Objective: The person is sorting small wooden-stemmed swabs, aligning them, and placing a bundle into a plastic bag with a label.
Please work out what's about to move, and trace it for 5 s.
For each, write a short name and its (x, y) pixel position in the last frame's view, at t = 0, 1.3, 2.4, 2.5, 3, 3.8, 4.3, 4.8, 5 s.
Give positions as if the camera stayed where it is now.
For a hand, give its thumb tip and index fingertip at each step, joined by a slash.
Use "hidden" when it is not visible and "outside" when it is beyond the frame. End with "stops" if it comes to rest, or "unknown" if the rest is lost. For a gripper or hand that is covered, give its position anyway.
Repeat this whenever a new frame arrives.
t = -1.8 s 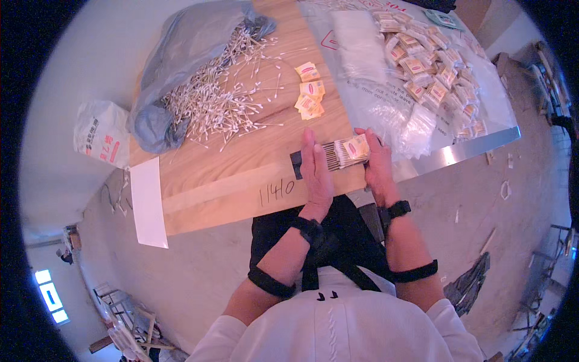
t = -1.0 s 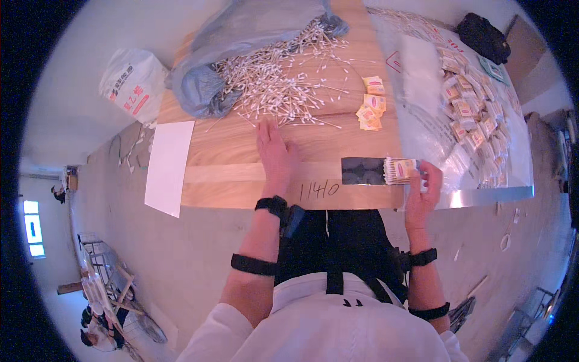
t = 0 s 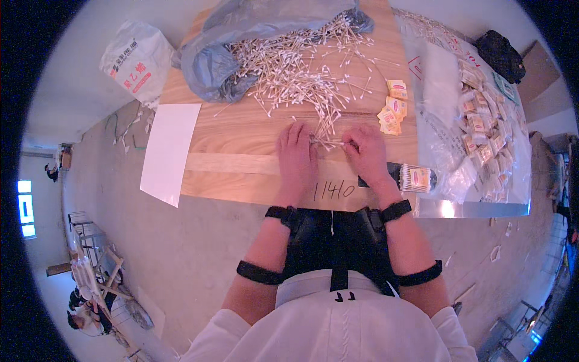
bundle of wooden cotton swabs: (327, 143) (332, 175) (339, 173) (341, 171) (344, 175) hidden hidden hidden (329, 172)
left hand: (314, 148)/(308, 127) (324, 168)/(319, 161) (346, 187)/(331, 151) (350, 181)/(334, 146) (330, 168)/(321, 143) (321, 167)/(309, 145) (329, 163)/(320, 144) (305, 173)/(299, 154) (303, 172)/(296, 152)
right hand: (346, 149)/(349, 142) (339, 182)/(342, 178) (363, 172)/(363, 159) (364, 169)/(363, 155) (359, 164)/(358, 149) (371, 153)/(378, 149) (357, 155)/(367, 148) (362, 159)/(365, 151) (355, 157)/(359, 151)

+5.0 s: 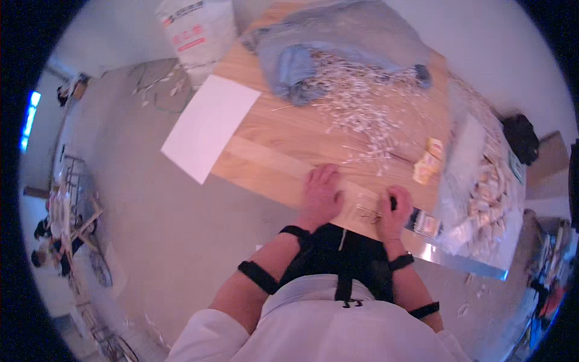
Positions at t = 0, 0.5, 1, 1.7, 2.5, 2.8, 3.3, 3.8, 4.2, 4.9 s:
left hand: (340, 195)/(340, 175) (338, 196)/(339, 177) (342, 195)/(344, 178) (344, 185)/(346, 181) (342, 176)/(339, 170) (340, 182)/(339, 179) (360, 171)/(361, 166) (359, 170)/(358, 166) (370, 175)/(360, 171) (362, 187)/(359, 181)
right hand: (385, 196)/(390, 192) (373, 173)/(377, 168) (377, 201)/(380, 198) (370, 219)/(375, 205) (368, 219)/(376, 206) (371, 217)/(382, 201) stops

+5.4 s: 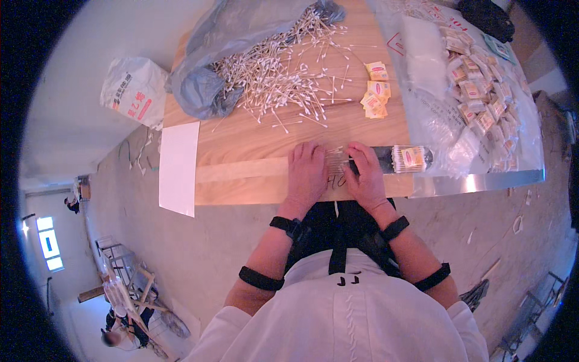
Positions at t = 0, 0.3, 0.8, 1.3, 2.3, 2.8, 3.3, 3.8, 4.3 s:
left hand: (326, 163)/(322, 150) (322, 150)/(320, 142) (347, 180)/(330, 147) (337, 161)/(323, 136) (333, 156)/(319, 135) (346, 172)/(331, 140) (350, 177)/(334, 143) stops
right hand: (345, 169)/(348, 150) (349, 168)/(351, 148) (359, 158)/(359, 144) (364, 149)/(362, 135) (358, 151)/(360, 134) (367, 139)/(362, 125) (356, 159)/(359, 158) (351, 168)/(343, 147) (355, 168)/(345, 148)

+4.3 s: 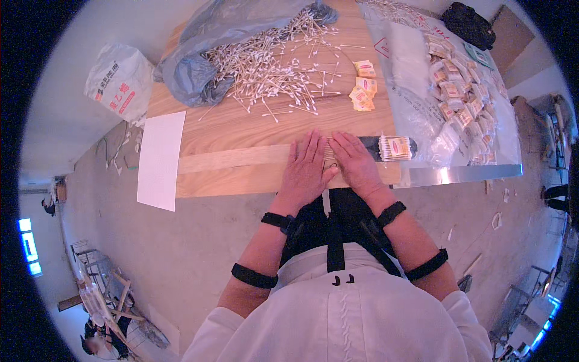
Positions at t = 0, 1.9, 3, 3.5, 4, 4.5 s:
small clear plastic bag with yellow label: (398, 148) (398, 148) (397, 147) (406, 146) (406, 145) (413, 145)
bundle of wooden cotton swabs: (328, 153) (371, 149) (382, 149) hidden hidden hidden
left hand: (334, 168)/(323, 136) (371, 177)/(363, 142) (372, 139)/(364, 126) (371, 138)/(375, 137) (367, 137)/(375, 138) (366, 134)/(371, 138)
right hand: (342, 160)/(332, 140) (389, 157)/(391, 138) (401, 137)/(394, 135) (402, 144)/(395, 138) (407, 140)/(398, 134) (393, 141)/(394, 134)

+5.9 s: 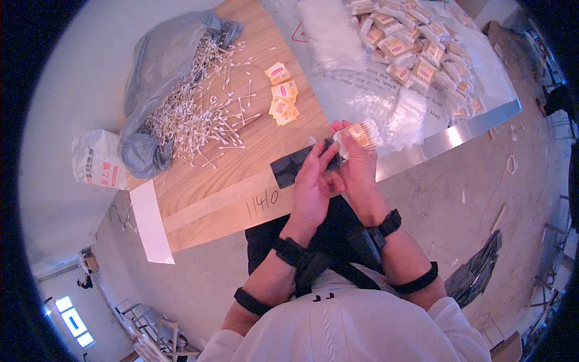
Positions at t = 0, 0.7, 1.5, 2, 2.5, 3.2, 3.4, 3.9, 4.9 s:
small clear plastic bag with yellow label: (359, 138) (361, 138) (405, 139) (332, 173) (293, 187) (291, 180) (289, 182) (290, 181) (288, 185)
left hand: (308, 154)/(321, 142) (305, 152)/(319, 143) (319, 161)/(321, 151) (315, 198)/(321, 186) (279, 197)/(278, 190) (288, 182)/(285, 176) (287, 184)/(283, 179) (280, 180)/(275, 176) (279, 189)/(281, 183)
right hand: (347, 130)/(345, 122) (344, 133)/(342, 125) (399, 130)/(389, 123) (331, 155)/(321, 159) (301, 193)/(294, 172) (295, 181)/(292, 172) (296, 183)/(292, 174) (290, 173)/(290, 168) (298, 182)/(296, 179)

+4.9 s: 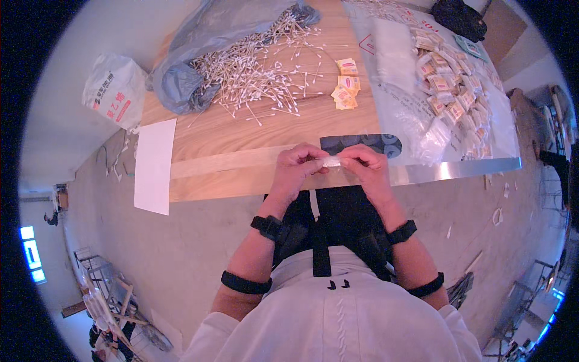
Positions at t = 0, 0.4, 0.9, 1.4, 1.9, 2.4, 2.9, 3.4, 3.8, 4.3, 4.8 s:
left hand: (321, 163)/(324, 159) (321, 160)/(322, 157) (322, 162)/(320, 158) (317, 184)/(319, 176) (329, 188)/(332, 158) (320, 168)/(319, 163) (313, 164)/(315, 157) (312, 159)/(311, 156) (310, 157)/(308, 156) (309, 159)/(308, 158) (316, 183)/(314, 178)
right hand: (342, 161)/(341, 158) (342, 161)/(342, 156) (339, 161)/(344, 156) (336, 177)/(334, 184) (344, 174)/(343, 179) (346, 167)/(349, 167) (338, 162)/(339, 158) (334, 161)/(335, 158) (322, 162)/(324, 155) (345, 164)/(349, 161) (337, 182)/(335, 183)

